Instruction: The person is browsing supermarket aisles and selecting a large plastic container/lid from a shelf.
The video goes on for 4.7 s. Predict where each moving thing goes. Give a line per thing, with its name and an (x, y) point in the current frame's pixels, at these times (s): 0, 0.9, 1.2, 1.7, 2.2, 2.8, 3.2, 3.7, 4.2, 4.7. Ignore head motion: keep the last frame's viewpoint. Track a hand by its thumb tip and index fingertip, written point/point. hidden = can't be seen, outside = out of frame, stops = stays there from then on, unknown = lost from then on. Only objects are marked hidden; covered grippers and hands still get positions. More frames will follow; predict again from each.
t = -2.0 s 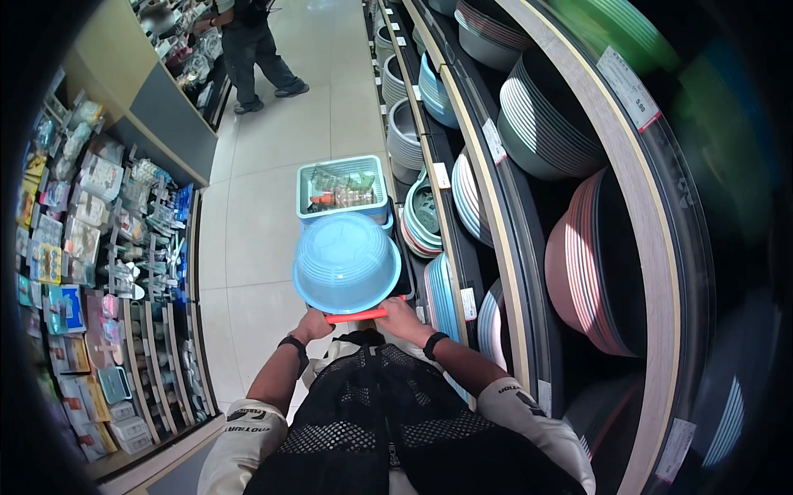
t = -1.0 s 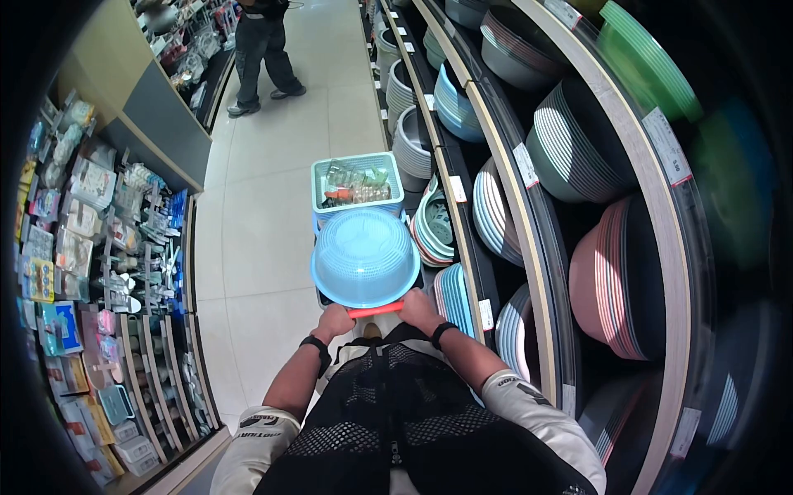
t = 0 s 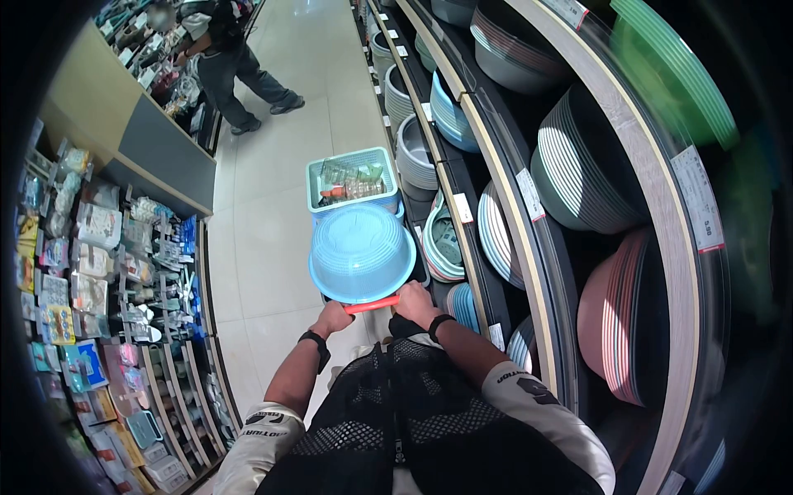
shopping cart with red handle, loaded with plastic tubs: (359, 244) (356, 226) (355, 224) (355, 219) (353, 211) (353, 199) stops
left hand: (352, 317)/(351, 311) (348, 302)/(347, 290) (348, 298)/(346, 288) (347, 293)/(346, 279) (345, 285)/(342, 276) (344, 274)/(342, 265) stops
right hand: (402, 300)/(400, 297) (393, 283)/(396, 280) (392, 280)/(395, 278) (396, 274)/(394, 274) (391, 268)/(390, 266) (390, 255)/(389, 254) stops

